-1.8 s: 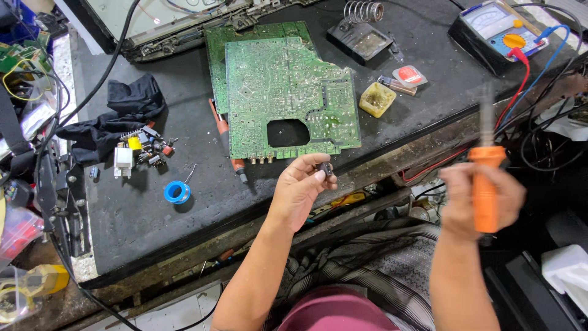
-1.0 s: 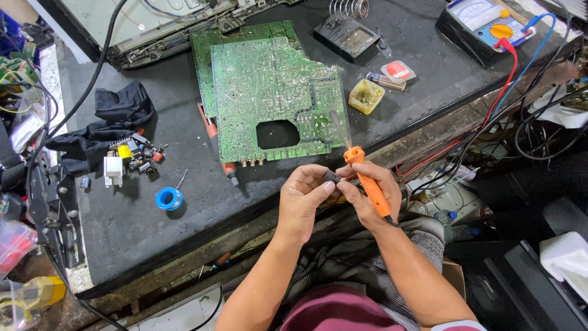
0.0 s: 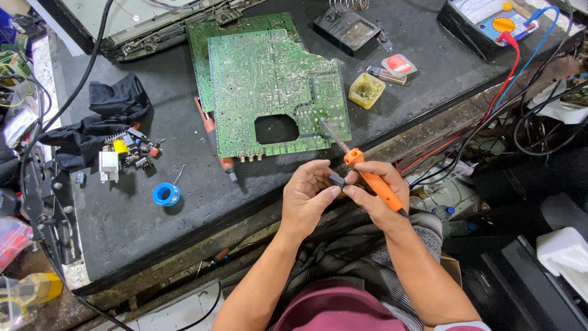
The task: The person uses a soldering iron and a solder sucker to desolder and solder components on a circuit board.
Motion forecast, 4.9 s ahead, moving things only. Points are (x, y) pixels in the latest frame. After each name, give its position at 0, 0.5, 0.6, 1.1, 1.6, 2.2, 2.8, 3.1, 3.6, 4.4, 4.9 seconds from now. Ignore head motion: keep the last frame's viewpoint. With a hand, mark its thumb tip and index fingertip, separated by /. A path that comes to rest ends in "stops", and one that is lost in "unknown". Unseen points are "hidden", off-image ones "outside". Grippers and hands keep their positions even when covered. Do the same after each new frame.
orange soldering iron: (357, 162) (366, 160) (371, 156) (363, 165) (386, 163) (383, 171) (376, 168) (366, 162) (368, 136) (368, 120) (393, 17)
small dark box-shaped component: (337, 180) (340, 181) (340, 181) (345, 183) (175, 170) (155, 172) stops
blue spool of solder wire: (165, 194) (165, 194) (165, 194) (165, 194) (166, 195) (166, 195) (177, 199) (213, 189) (218, 179) (208, 158) (165, 81)
light green circuit board with cutout: (276, 94) (276, 94) (276, 94) (276, 94) (276, 94) (276, 94) (276, 94) (276, 94) (276, 94) (277, 91) (278, 37)
left hand: (340, 188)/(330, 162) (343, 188)/(336, 171) (343, 190)/(335, 173) (340, 184)/(341, 173) (171, 175)/(172, 170) (183, 185)/(163, 176) (200, 182)/(180, 193) (234, 179)/(213, 183) (218, 162)/(222, 155) (224, 146)/(214, 122) (175, 57)/(169, 37)
right hand: (347, 187)/(360, 164) (351, 189)/(369, 164) (353, 189)/(375, 160) (350, 193)/(366, 171) (377, 182)/(392, 171) (393, 194)/(393, 170) (380, 178)/(389, 164) (370, 173)/(380, 159) (364, 154)/(376, 133) (354, 145)/(367, 120) (378, 45)/(396, 10)

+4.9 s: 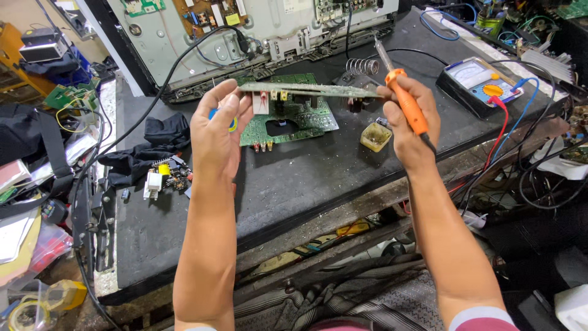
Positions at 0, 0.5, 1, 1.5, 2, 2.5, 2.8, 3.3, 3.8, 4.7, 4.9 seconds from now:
orange soldering iron: (398, 82) (407, 71) (406, 46) (404, 90) (389, 171) (394, 170) (383, 169) (387, 190) (377, 188) stops
blue spool of solder wire: (221, 118) (232, 105) (223, 73) (215, 137) (239, 213) (246, 207) (243, 199) hidden hidden hidden hidden
light green circuit board with cutout: (308, 91) (317, 83) (310, 73) (312, 117) (299, 160) (297, 153) (295, 150) (291, 147) stops
left hand: (233, 101)/(230, 87) (257, 87)/(247, 67) (248, 62)/(239, 32) (238, 115)/(246, 113) (251, 203)/(254, 203) (254, 198)/(256, 192) (251, 186)/(250, 181) (286, 175)/(283, 178) (319, 165)/(314, 165) stops
right hand: (386, 100)/(400, 77) (395, 88)/(411, 65) (392, 76)/(405, 41) (397, 101)/(412, 83) (372, 186)/(391, 172) (377, 188)/(392, 175) (364, 185)/(377, 170) (390, 198)/(399, 188) (379, 199)/(388, 189) stops

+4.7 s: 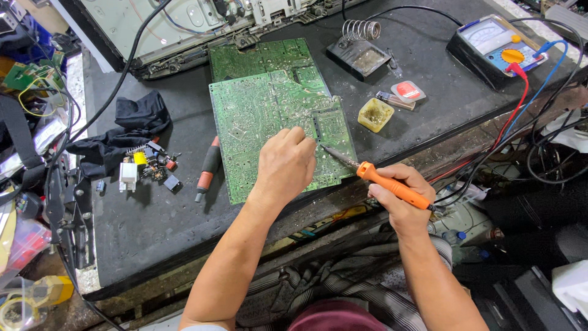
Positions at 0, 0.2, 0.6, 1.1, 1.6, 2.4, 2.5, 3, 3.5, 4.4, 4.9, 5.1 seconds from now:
blue spool of solder wire: hidden hidden hidden hidden (280, 163) (303, 182) (304, 183) stops
left hand: (309, 153)/(306, 154) (309, 153)/(305, 154) (310, 152)/(306, 155) (308, 151)/(305, 152) (291, 154)/(284, 155) (309, 172)/(304, 173) (311, 173)/(307, 176) stops
right hand: (376, 185)/(386, 172) (374, 186)/(385, 172) (373, 187)/(383, 173) (370, 189)/(381, 175) (374, 187)/(383, 174) (373, 188)/(373, 178) (375, 187)/(374, 178) (378, 184)/(386, 169) stops

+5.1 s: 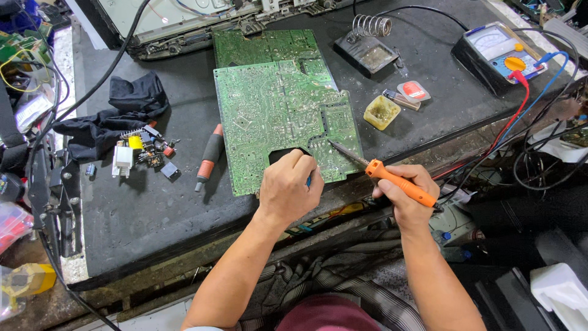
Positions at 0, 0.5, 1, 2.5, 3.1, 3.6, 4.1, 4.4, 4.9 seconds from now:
orange soldering iron: (379, 171) (380, 170) (378, 171) (370, 175) (362, 183) (371, 176) (379, 184) (371, 176) (366, 176)
blue spool of solder wire: (309, 180) (309, 180) (310, 179) (312, 179) (312, 178) (312, 179) (311, 181) (311, 177) (201, 144)
left hand: (313, 167)/(312, 173) (314, 167)/(313, 173) (314, 167)/(313, 173) (315, 166)/(311, 174) (314, 166)/(312, 174) (314, 168)/(311, 175) (315, 172)/(309, 178) (313, 166)/(311, 173) (207, 142)/(201, 139)
right hand: (382, 180)/(391, 166) (384, 179)/(392, 167) (380, 183)/(391, 169) (373, 188)/(370, 183) (362, 193)/(362, 189) (372, 188)/(372, 181) (374, 199)/(386, 189) (368, 187)/(377, 177) (367, 189)/(366, 181)

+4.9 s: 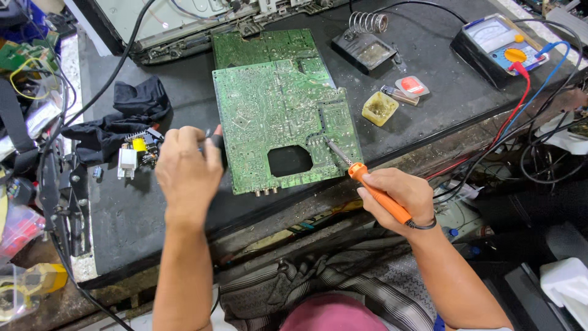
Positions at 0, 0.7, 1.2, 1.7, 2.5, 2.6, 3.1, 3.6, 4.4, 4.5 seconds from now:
orange soldering iron: (361, 175) (366, 170) (373, 166) (379, 158) (380, 155) (376, 161) (362, 177) stops
blue spool of solder wire: (200, 147) hidden hidden hidden (195, 169) stops
red and black solder sucker: (218, 138) (220, 140) (195, 127) (185, 123) hidden (264, 144) hidden (296, 111) (318, 81) (317, 83)
left hand: (206, 145)/(201, 142) (222, 143)/(213, 146) (202, 137)/(187, 137) (195, 133)/(179, 116) (230, 123)/(233, 107) (247, 133)/(251, 113) (225, 144)/(264, 163) (297, 111)/(299, 94) (322, 80)/(323, 68) (321, 80)/(322, 69)
right hand: (363, 188)/(361, 180) (368, 184)/(375, 171) (376, 175)/(385, 164) (386, 167)/(389, 155) (389, 163)/(391, 151) (382, 173)/(389, 160) (361, 192)/(363, 182) (362, 191)/(362, 186) stops

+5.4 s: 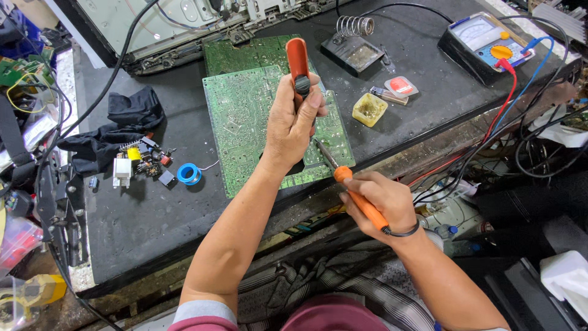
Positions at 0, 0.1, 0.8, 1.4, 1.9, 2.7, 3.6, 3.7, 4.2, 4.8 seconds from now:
orange soldering iron: (345, 178) (346, 177) (345, 179) (384, 172) (366, 163) (368, 165) (365, 168) stops
blue spool of solder wire: (188, 174) (188, 174) (188, 174) (188, 174) (188, 174) (191, 175) (286, 134) (293, 134) (303, 129) (304, 129)
red and black solder sucker: (302, 90) (303, 90) (306, 80) (287, 127) (272, 168) (185, 170) (280, 149) (287, 147) (290, 142) (290, 142)
left hand: (315, 96)/(318, 82) (315, 95)/(317, 81) (316, 88)/(320, 75) (299, 133)/(305, 116) (264, 154)/(283, 158) (204, 182)/(183, 160) (285, 148)/(283, 123) (290, 152)/(291, 121) (298, 145)/(300, 117) (299, 146)/(302, 120)
right hand: (342, 194)/(343, 185) (343, 191)/(343, 183) (342, 194)/(343, 186) (389, 186)/(401, 170) (372, 173)/(380, 162) (375, 172)/(380, 161) (371, 178)/(378, 165) stops

